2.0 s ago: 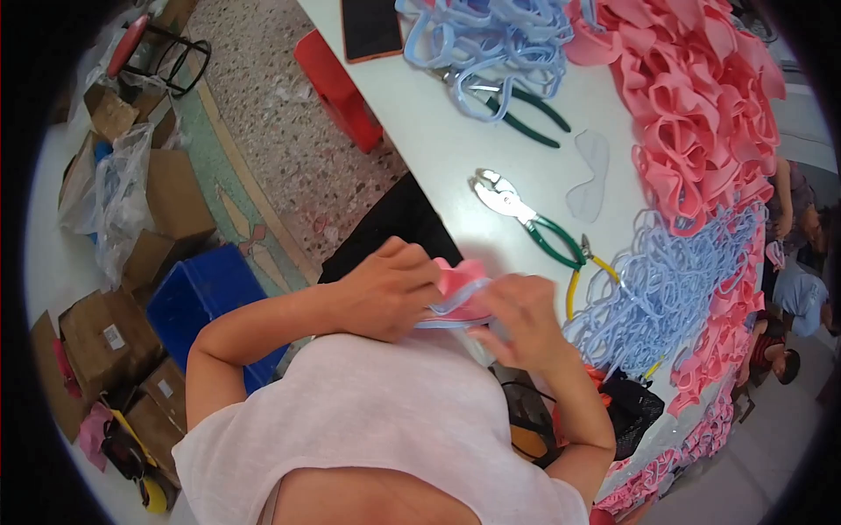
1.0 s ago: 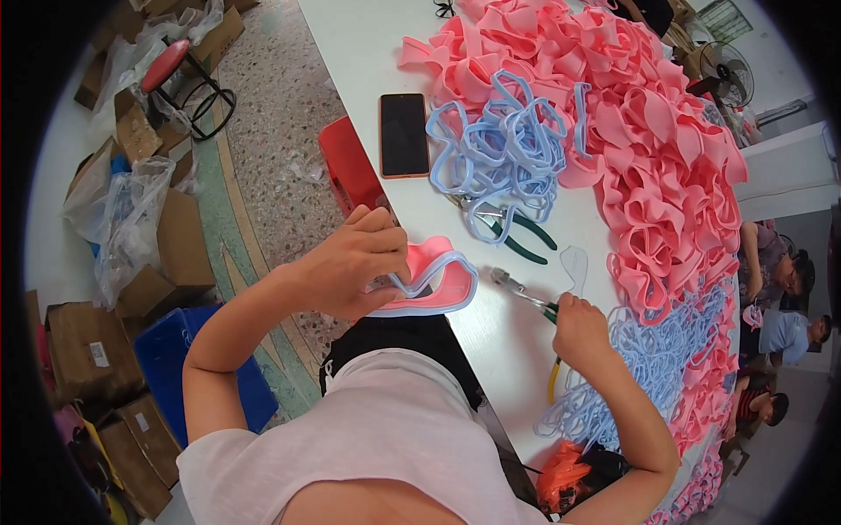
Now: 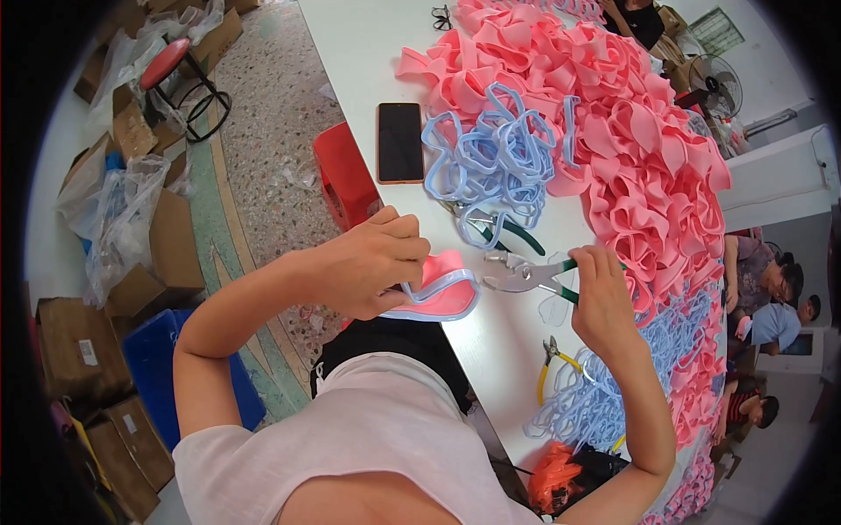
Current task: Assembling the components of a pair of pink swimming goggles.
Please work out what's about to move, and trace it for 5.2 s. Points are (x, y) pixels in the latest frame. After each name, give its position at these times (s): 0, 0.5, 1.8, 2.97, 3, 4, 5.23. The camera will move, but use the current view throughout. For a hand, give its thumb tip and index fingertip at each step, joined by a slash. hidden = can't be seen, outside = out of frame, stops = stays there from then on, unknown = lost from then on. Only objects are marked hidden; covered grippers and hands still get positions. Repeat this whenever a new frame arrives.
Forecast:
pink goggles with blue frame: (431, 289) (448, 307) (470, 268) (466, 258) (466, 258) (459, 254) (459, 296)
green-handled slip-joint pliers: (539, 276) (511, 285) (521, 272) (568, 282) (567, 282) (600, 280) (512, 344)
left hand: (396, 299)/(405, 288) (420, 309)/(432, 296) (458, 265)/(473, 244) (444, 270)/(457, 241) (444, 270)/(457, 241) (414, 257)/(427, 233) (460, 234)/(465, 233)
right hand: (583, 287)/(574, 254) (553, 265)/(555, 247) (571, 276)/(571, 266) (607, 282)/(613, 252) (612, 283)/(619, 251) (648, 293)/(653, 258) (505, 301)/(504, 288)

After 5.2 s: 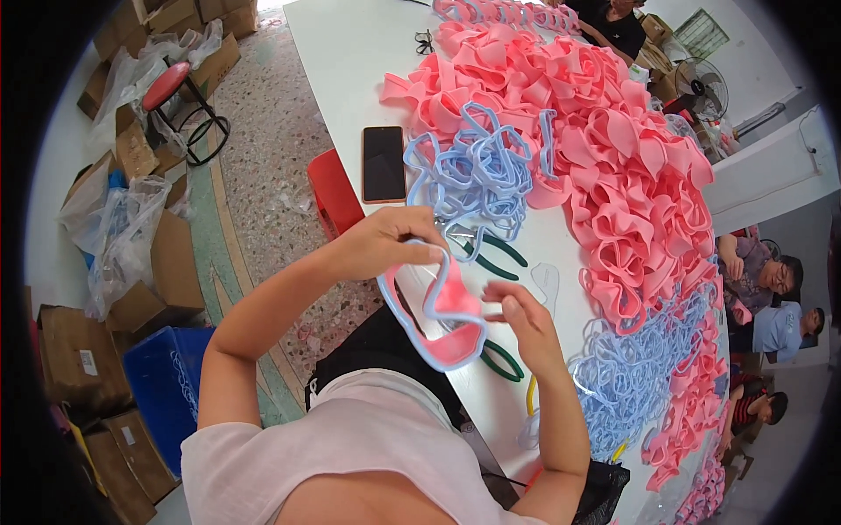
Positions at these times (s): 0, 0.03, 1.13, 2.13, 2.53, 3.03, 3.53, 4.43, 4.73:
pink goggles with blue frame: (436, 304) (438, 311) (417, 270) (388, 291) (391, 294) (399, 293) (398, 271) (440, 292) (433, 297)
green-handled slip-joint pliers: (493, 353) (493, 353) (474, 338) (487, 313) (488, 321) (492, 319) (500, 318) (488, 330) (488, 330)
left hand: (435, 245)/(441, 245) (442, 257)/(448, 254) (402, 232)/(416, 207) (393, 262)/(417, 239) (393, 268)/(423, 247) (398, 265)/(429, 244) (390, 238)/(411, 216) (435, 247)/(453, 222) (444, 268)/(474, 254)
right hand: (486, 312)/(486, 300) (487, 304)/(482, 292) (500, 364)/(509, 342) (514, 355)/(499, 322) (520, 348)/(513, 330) (526, 344)/(517, 325) (518, 351)/(522, 332) (475, 312)/(455, 294) (494, 293)/(487, 270)

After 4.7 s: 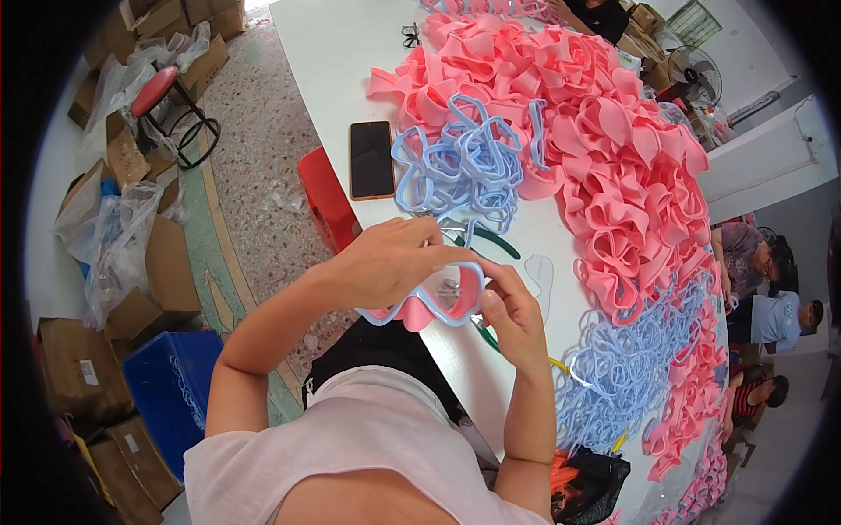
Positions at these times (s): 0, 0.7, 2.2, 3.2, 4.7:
pink goggles with blue frame: (423, 294) (465, 236) (476, 239) (483, 263) (518, 297)
left hand: (433, 265)/(463, 249) (457, 277)/(457, 261) (462, 319)/(475, 310) (437, 213)/(441, 212) (481, 276)/(455, 268)
right hand: (485, 288)/(478, 265) (494, 288)/(507, 269) (504, 299)/(522, 281) (539, 270)/(532, 260) (574, 282)/(574, 292)

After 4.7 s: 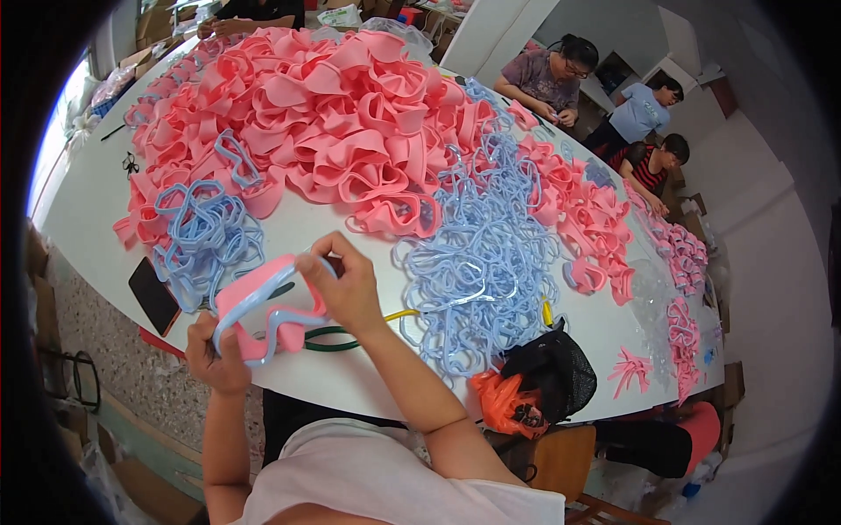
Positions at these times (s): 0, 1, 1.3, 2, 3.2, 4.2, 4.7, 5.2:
pink goggles with blue frame: (269, 312) (386, 231) hidden hidden hidden hidden hidden hidden
clear goggle lens: (314, 268) (314, 268) (314, 268) (324, 277) (362, 220) (387, 209) (319, 284) (319, 284)
light blue goggle frame: hidden hidden hidden hidden hidden hidden (193, 228) (215, 212)
left hand: (228, 326)/(219, 334) (309, 261)/(291, 243) (223, 288)/(209, 270) (240, 323)/(233, 309) (340, 231)/(344, 240) (297, 236)/(291, 226) (214, 239)/(192, 229) (225, 262)/(197, 250)
right hand: (295, 260)/(316, 263) (452, 196)/(453, 202) (601, 214)/(612, 214) (336, 273)/(347, 255) (383, 262)/(387, 243) (389, 230)/(397, 226) (347, 255)/(355, 239) (441, 196)/(447, 203)

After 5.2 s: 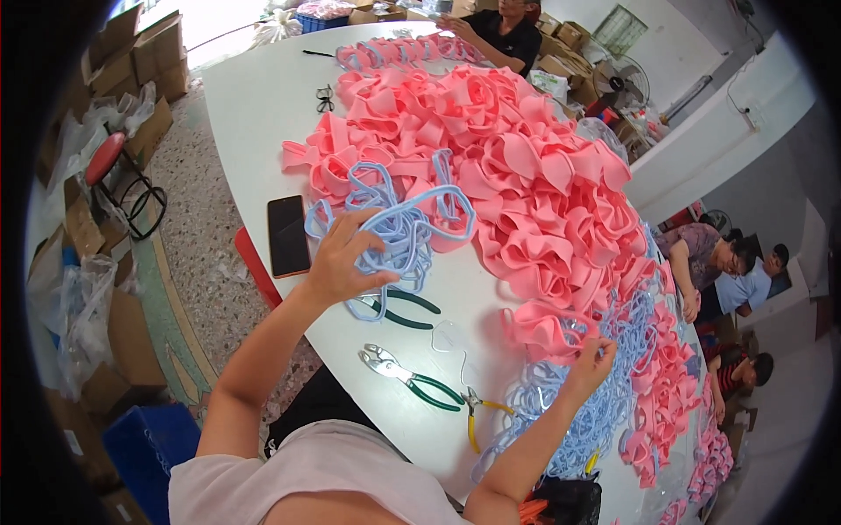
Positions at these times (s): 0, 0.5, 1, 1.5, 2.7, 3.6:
light blue goggle frame: (417, 230) (442, 381) (444, 405) (447, 415) (449, 410) (428, 399)
pink silicone goggle skirt: (541, 331) (441, 385) (442, 409) (446, 419) (443, 411) (428, 403)
left hand: (398, 279)/(376, 248) (397, 415)/(392, 377) (404, 415)/(401, 394) (414, 398)/(422, 385) (424, 429)/(424, 385) (403, 420)/(404, 379)
right hand: (593, 337)/(592, 345) (503, 358)/(492, 350) (474, 409)/(483, 400) (477, 416)/(484, 400) (505, 415)/(494, 393) (469, 414)/(478, 397)

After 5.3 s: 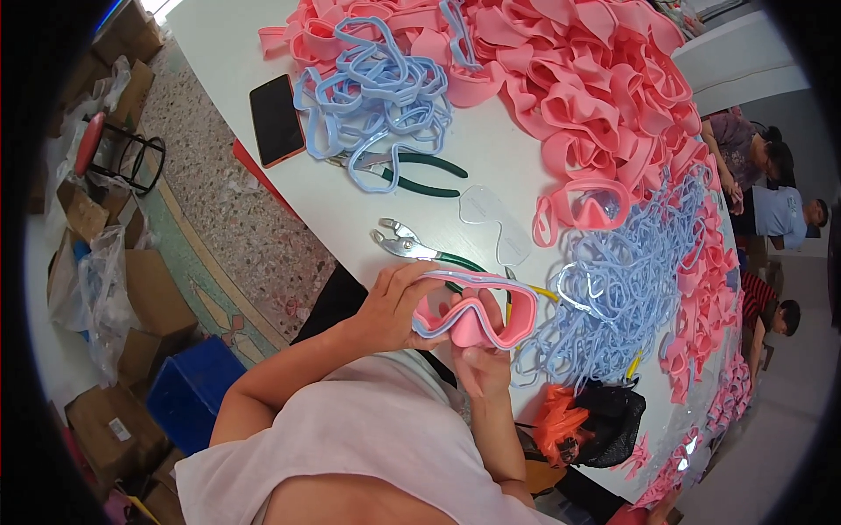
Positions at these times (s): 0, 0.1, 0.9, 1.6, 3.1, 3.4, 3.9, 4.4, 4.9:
clear goggle lens: (495, 223) (495, 223) (495, 223) (495, 223) (495, 223) (458, 228) (497, 210) (408, 278) (453, 241)
light blue goggle frame: (473, 304) (473, 304) (477, 303) (442, 301) (381, 252) (369, 252) (385, 255) (417, 270) (431, 262)
pink silicone goggle skirt: (473, 311) (473, 311) (478, 310) (442, 309) (382, 257) (369, 259) (386, 262) (419, 275) (432, 267)
left hand: (443, 328)/(438, 278) (444, 326)/(437, 277) (447, 330)/(440, 275) (409, 323)/(415, 275) (368, 279)/(339, 217) (355, 278)/(324, 220) (374, 286)/(340, 223) (412, 304)/(375, 249) (418, 291)/(413, 246)
right hand: (463, 355)/(482, 287) (459, 354)/(482, 288) (462, 339)/(468, 289) (495, 299)/(493, 274) (490, 240)/(504, 222) (468, 242)/(488, 226) (504, 242)/(505, 221) (444, 289)/(432, 255) (462, 249)/(475, 235)

